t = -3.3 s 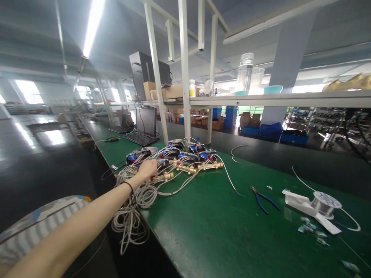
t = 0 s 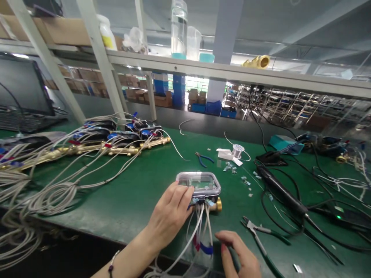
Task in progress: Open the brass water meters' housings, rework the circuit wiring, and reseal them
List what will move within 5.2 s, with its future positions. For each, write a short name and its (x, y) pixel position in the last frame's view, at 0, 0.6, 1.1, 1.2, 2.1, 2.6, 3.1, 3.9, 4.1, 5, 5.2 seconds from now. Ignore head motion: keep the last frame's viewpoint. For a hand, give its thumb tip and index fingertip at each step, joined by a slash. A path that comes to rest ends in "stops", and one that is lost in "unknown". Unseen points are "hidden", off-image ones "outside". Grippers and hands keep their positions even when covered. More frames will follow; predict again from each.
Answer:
brass water meter with black housing: (198, 198) (205, 219) (209, 218) (210, 221) (211, 220) (210, 221) (210, 221) (211, 220) (210, 220) (205, 219) (205, 219)
clear meter lid with circuit board: (198, 183) (207, 197) (209, 195) (213, 197) (212, 197) (211, 197) (211, 197) (212, 197) (212, 197) (209, 196) (209, 196)
green-handled cutting pliers: (260, 236) (259, 232) (272, 216) (270, 208) (234, 202) (232, 200) (232, 199) (230, 201) (231, 203) (259, 209) (258, 210)
small light-blue seal: (209, 203) (212, 205) (217, 204) (216, 205) (214, 205) (214, 205) (214, 205) (214, 206) (215, 205) hidden hidden
small light-blue seal: (192, 201) (197, 196) (204, 194) (204, 194) (203, 195) (202, 194) (203, 194) (203, 194) (205, 195) (201, 195) (201, 195)
left hand: (191, 202)/(194, 190) (195, 206)/(199, 195) (201, 198)/(207, 192) (216, 209)/(209, 198) (211, 205)/(209, 198) (209, 207)/(208, 197) (210, 207)/(208, 197) (211, 207)/(209, 198) (212, 207)/(212, 199) (225, 172)/(223, 158) (212, 195)/(208, 186)

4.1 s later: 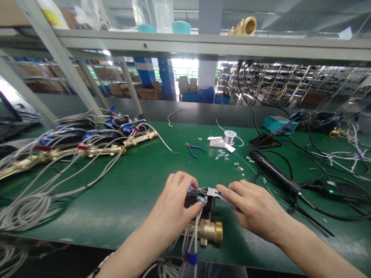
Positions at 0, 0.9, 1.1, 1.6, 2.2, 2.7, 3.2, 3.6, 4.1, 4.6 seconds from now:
brass water meter with black housing: (197, 215) (190, 216) (190, 216) (188, 218) (189, 215) stops
green-handled cutting pliers: (219, 195) (249, 197) (248, 198) (216, 191) (207, 197) (203, 195) (198, 197) (204, 198) (243, 211) (217, 209)
small light-blue seal: (191, 190) (187, 190) (187, 190) (187, 190) (181, 190) (180, 191) (179, 193) (175, 171) hidden hidden
left hand: (199, 201)/(198, 193) (211, 162)/(209, 148) (197, 190)/(194, 179) (183, 200)/(186, 187) (180, 193)/(182, 192) (177, 192)/(180, 192) (177, 192)/(179, 193) (181, 176)/(179, 175) (208, 153)/(206, 149) (182, 189)/(185, 185)
right hand: (232, 203)/(219, 188) (259, 210)/(249, 191) (258, 211)/(250, 194) (230, 199)/(218, 184) (222, 203)/(210, 190) (216, 200)/(210, 191) (212, 199)/(207, 196) (219, 207)/(211, 195) (254, 224)/(248, 209) (231, 221)/(225, 209)

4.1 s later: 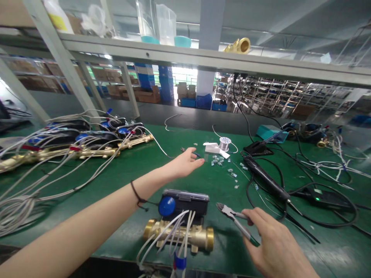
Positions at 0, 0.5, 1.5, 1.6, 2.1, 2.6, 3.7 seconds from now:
green-handled cutting pliers: (235, 217) (209, 215) (210, 218) (210, 215) (209, 216) (208, 216) (211, 218)
left hand: (203, 159)/(201, 155) (175, 194)/(178, 190) (180, 205)/(177, 197) (180, 205)/(177, 198) (180, 205)/(175, 198) (181, 205)/(176, 197) (179, 204)/(172, 198)
right hand: (245, 231)/(239, 215) (222, 227)/(217, 215) (223, 233)/(219, 231) (223, 229)/(219, 226) (221, 232)/(219, 231) (222, 237)/(217, 230) (225, 222)/(221, 217)

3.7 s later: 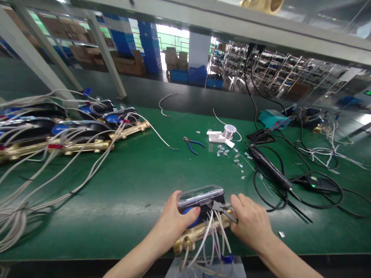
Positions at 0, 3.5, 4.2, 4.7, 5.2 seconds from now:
brass water meter with black housing: (201, 218) (197, 210) stops
green-handled cutting pliers: (223, 209) (238, 206) stops
black tweezers: (299, 212) (285, 185) (232, 197) (221, 195) (222, 205)
left hand: (197, 206)/(183, 193) (189, 201)/(175, 187) stops
right hand: (237, 213)/(233, 209) (297, 206)/(291, 196) (242, 204)/(230, 205) (226, 198)/(234, 210) (239, 226)/(228, 211)

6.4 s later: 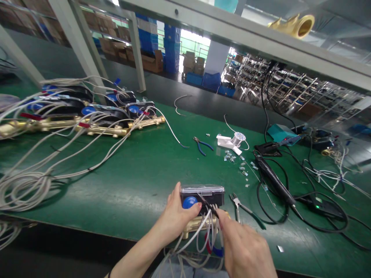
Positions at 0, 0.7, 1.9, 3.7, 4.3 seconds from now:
clear meter lid with circuit board: (202, 189) (202, 189) (202, 185) (202, 176) (205, 176)
black tweezers: (209, 206) (233, 206) (231, 206) (208, 178) (249, 176)
left hand: (199, 202)/(179, 184) (200, 196)/(181, 182) (202, 191)/(184, 179) (204, 193)/(195, 181) (209, 196)/(198, 185)
right hand: (231, 231)/(218, 211) (253, 220)/(239, 208) (247, 222)/(236, 206) (218, 188)/(211, 178) (257, 182)/(248, 178)

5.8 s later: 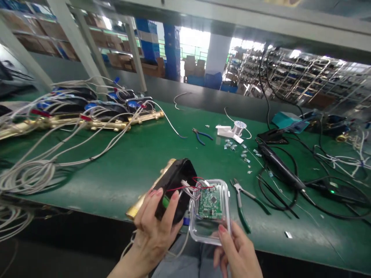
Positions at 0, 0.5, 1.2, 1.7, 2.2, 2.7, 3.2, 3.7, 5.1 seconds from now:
clear meter lid with circuit board: (209, 211) (215, 208) (212, 212) (212, 210) (206, 212) (207, 217) (205, 217) (207, 216) (205, 222)
green-handled cutting pliers: (244, 197) (244, 197) (244, 197) (244, 197) (240, 196) (248, 203) (241, 194) (247, 192) (189, 213)
left hand: (178, 207)/(176, 195) (192, 237)/(199, 221) (197, 260)/(212, 235) (210, 259)/(210, 238) (193, 251)/(201, 239) (188, 257)/(196, 240) (216, 255)/(199, 238) (213, 248)/(201, 238) (210, 250)/(197, 244)
right hand: (219, 225)/(213, 228) (226, 222)/(220, 226) (207, 247)/(205, 262) (243, 219)/(255, 193) (259, 218)/(251, 190) (261, 215)/(260, 199) (254, 197)/(258, 204) (259, 211)/(265, 215) (214, 225)/(208, 215)

